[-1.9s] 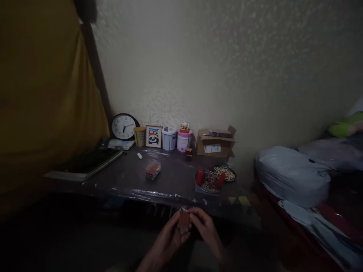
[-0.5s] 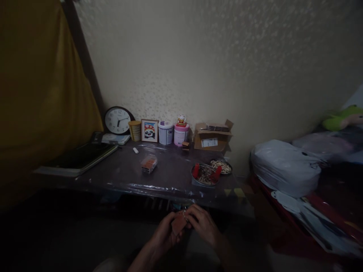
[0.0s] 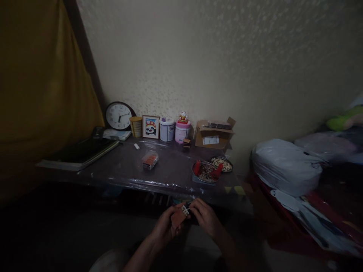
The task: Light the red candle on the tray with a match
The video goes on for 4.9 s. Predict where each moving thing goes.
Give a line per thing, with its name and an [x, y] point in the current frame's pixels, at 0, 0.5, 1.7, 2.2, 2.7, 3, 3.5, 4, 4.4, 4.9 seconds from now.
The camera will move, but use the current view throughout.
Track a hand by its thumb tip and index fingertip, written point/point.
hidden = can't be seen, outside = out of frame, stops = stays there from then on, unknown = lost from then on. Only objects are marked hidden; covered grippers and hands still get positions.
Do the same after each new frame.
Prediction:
small brown matchbox: [179, 217] [181, 221] [174, 213] [179, 210] [179, 206] stops
left hand: [178, 208]/[185, 203] [182, 211]/[188, 211] [175, 203]/[174, 208] [181, 203]/[181, 200] [177, 203]/[179, 202] [179, 205]/[180, 202] stops
right hand: [192, 207]/[190, 213] [187, 212]/[182, 211] [176, 224]/[175, 211] [183, 211]/[183, 204] [194, 199]/[192, 198] [193, 202]/[190, 201] [193, 205]/[190, 204] stops

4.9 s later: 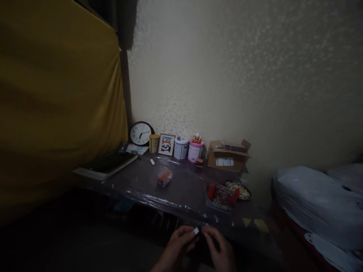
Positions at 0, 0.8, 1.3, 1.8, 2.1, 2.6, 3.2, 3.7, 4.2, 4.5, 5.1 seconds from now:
small brown matchbox: [194, 233] [194, 231] [194, 228] [194, 222] [193, 221] [194, 222] [191, 223] stops
wooden matchstick: [202, 230] [203, 229] [201, 225] [204, 218] [206, 217] [207, 218] [215, 215] [221, 214] stops
left hand: [194, 231]/[194, 231] [193, 230]/[193, 230] [192, 226]/[193, 225] [192, 220]/[192, 220] [191, 220]/[192, 219] [192, 220]/[193, 220] [190, 220]/[193, 221] [188, 219]/[190, 220] stops
right hand: [206, 234]/[203, 233] [207, 233]/[204, 232] [206, 228]/[204, 227] [210, 223]/[206, 221] [213, 222]/[209, 220] [212, 222]/[209, 222] [219, 219]/[215, 218] [227, 217]/[224, 216] [226, 216]/[223, 217] stops

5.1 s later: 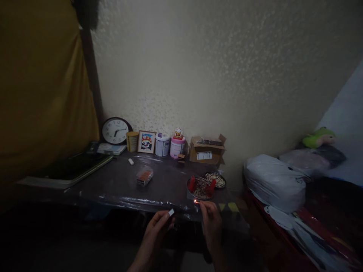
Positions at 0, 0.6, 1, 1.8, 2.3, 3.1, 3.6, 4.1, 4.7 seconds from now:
wooden matchstick: [198, 202] [198, 200] [197, 192] [196, 179] [195, 178] [195, 178] [197, 177] [202, 175] [232, 191]
right hand: [202, 204]/[200, 206] [202, 202]/[200, 202] [200, 196]/[201, 195] [200, 181]/[199, 181] [198, 180]/[197, 181] [198, 180]/[197, 181] [200, 180]/[199, 180] [209, 175]/[209, 177] [247, 191]/[246, 198]

